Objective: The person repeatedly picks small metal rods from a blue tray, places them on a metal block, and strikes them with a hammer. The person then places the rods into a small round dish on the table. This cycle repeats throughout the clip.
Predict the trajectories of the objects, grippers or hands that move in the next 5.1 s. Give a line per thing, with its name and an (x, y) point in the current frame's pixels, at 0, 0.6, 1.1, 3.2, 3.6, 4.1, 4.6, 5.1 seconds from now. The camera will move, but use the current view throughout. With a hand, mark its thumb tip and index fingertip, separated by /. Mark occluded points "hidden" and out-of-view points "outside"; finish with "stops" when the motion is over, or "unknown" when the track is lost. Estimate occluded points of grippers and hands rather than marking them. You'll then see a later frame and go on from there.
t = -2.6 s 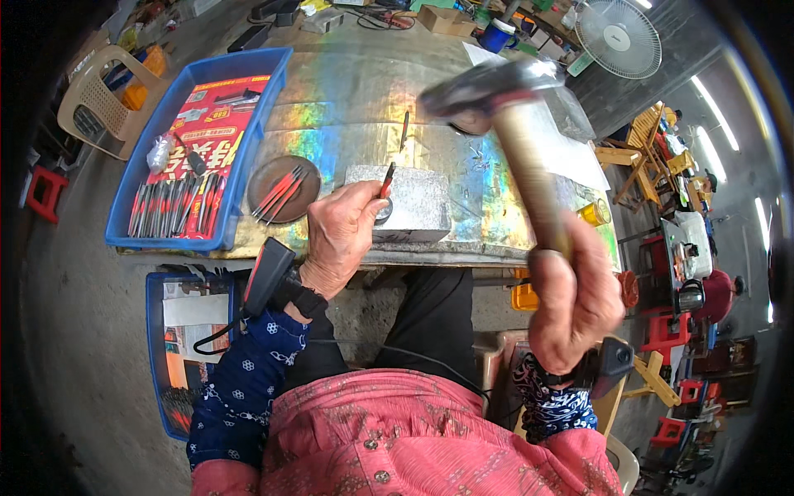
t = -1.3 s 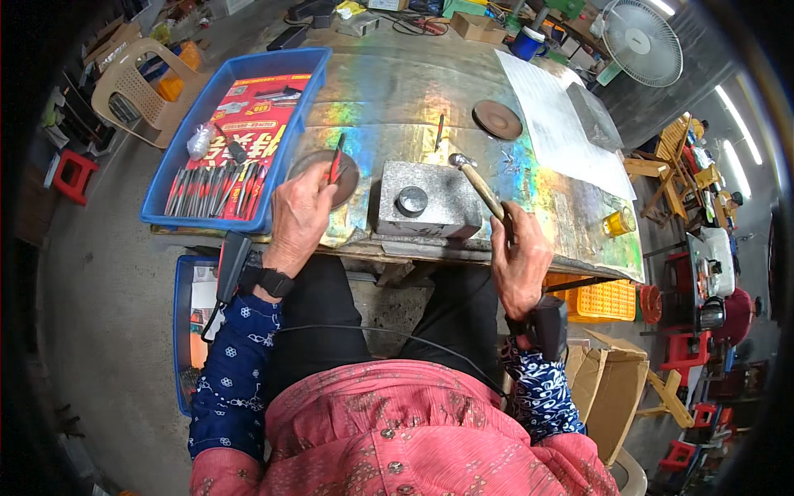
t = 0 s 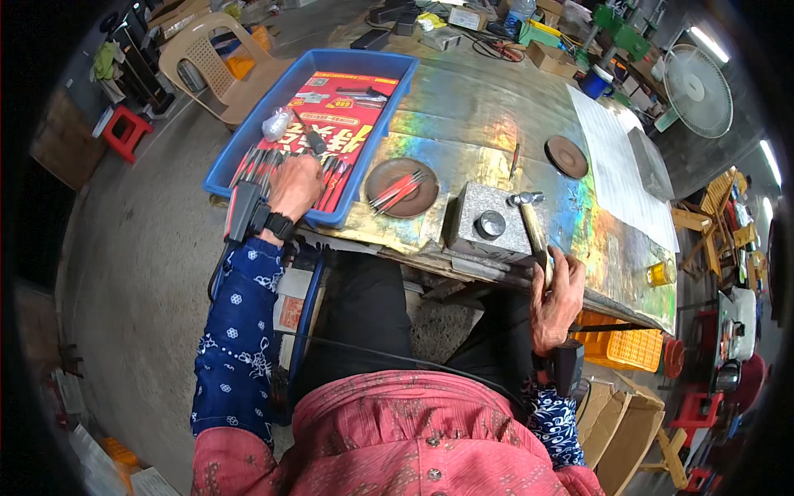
red-handled metal rod: hidden hidden hidden (449, 194) (462, 203) (465, 220) (467, 230) (461, 228)
tiny metal pin: hidden hidden hidden hidden (562, 257) (504, 268) (498, 268) (495, 263)
left hand: (317, 180)/(313, 178) (327, 183)/(318, 176) (318, 164)/(316, 165) (454, 204)/(457, 194) (465, 217)/(465, 205) (476, 234)/(481, 225) (473, 241)/(481, 230) (475, 243)/(480, 234)
right hand: (540, 268)/(556, 246) (542, 268)/(556, 248) (585, 264)/(586, 260) (576, 253)/(580, 243) (570, 261)/(573, 256) (516, 275)/(515, 267) (505, 276)/(504, 272) (498, 270)/(502, 269)

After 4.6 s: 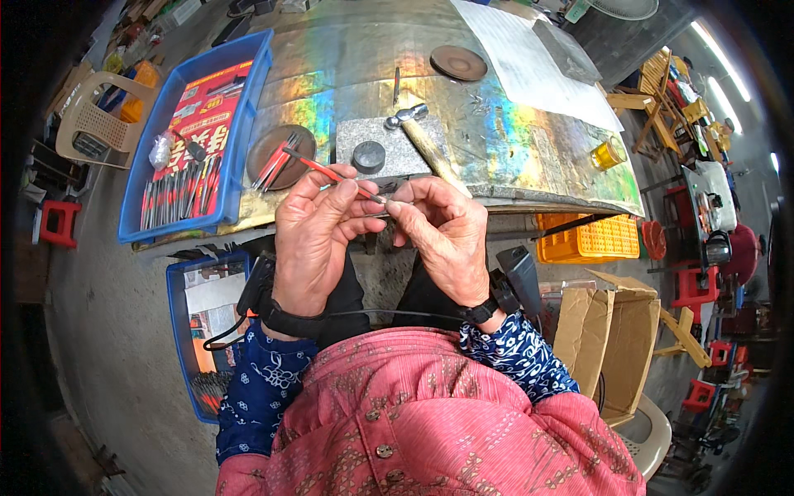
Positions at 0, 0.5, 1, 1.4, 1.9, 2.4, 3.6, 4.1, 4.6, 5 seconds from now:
ball-peen hammer with wooden handle: (426, 148) (426, 148) (424, 146) (424, 147) (424, 147) (466, 105) (439, 110) (459, 139) (433, 150) (419, 149)
red-handled metal rod: (333, 175) (330, 174) (321, 126) (343, 125) (356, 131) (373, 136) (377, 137) (329, 124) (273, 150) (275, 160)
left hand: (342, 184)/(350, 168) (349, 184)/(355, 173) (343, 140)/(346, 132) (358, 140)/(359, 135) (363, 144)/(365, 138) (372, 148)/(371, 138) (371, 153)/(370, 141) (342, 134)/(349, 127) (288, 167)/(284, 156) (275, 179)/(276, 179)
right hand: (394, 206)/(393, 203) (389, 203)/(394, 200) (447, 178)/(453, 157) (442, 189)/(450, 157) (447, 188)/(452, 160) (491, 166)/(505, 135) (479, 159)/(483, 134) (484, 174)/(488, 154) (457, 186)/(459, 153) (442, 191)/(447, 155)

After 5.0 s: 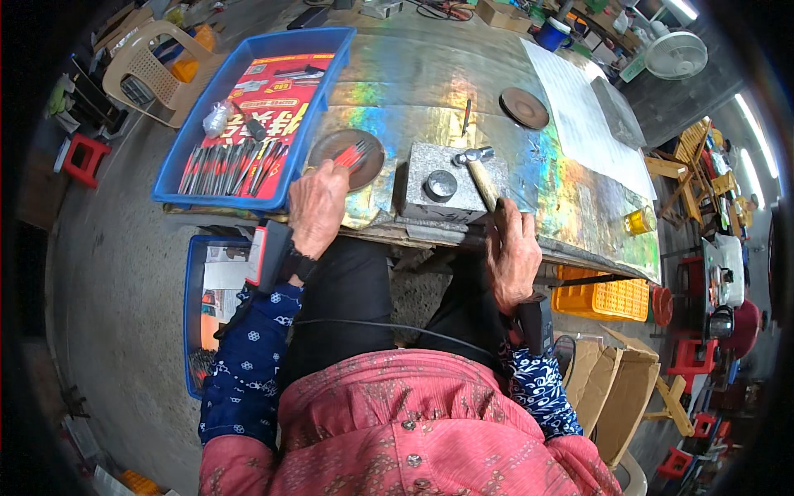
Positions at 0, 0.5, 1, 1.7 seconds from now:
left hand: (336, 180)/(337, 180) (287, 151)/(290, 147) (271, 172)/(259, 162) (254, 166)/(250, 163)
right hand: (493, 229)/(506, 198) (491, 228)/(506, 199) (498, 225)/(513, 200) (543, 208)/(546, 202)

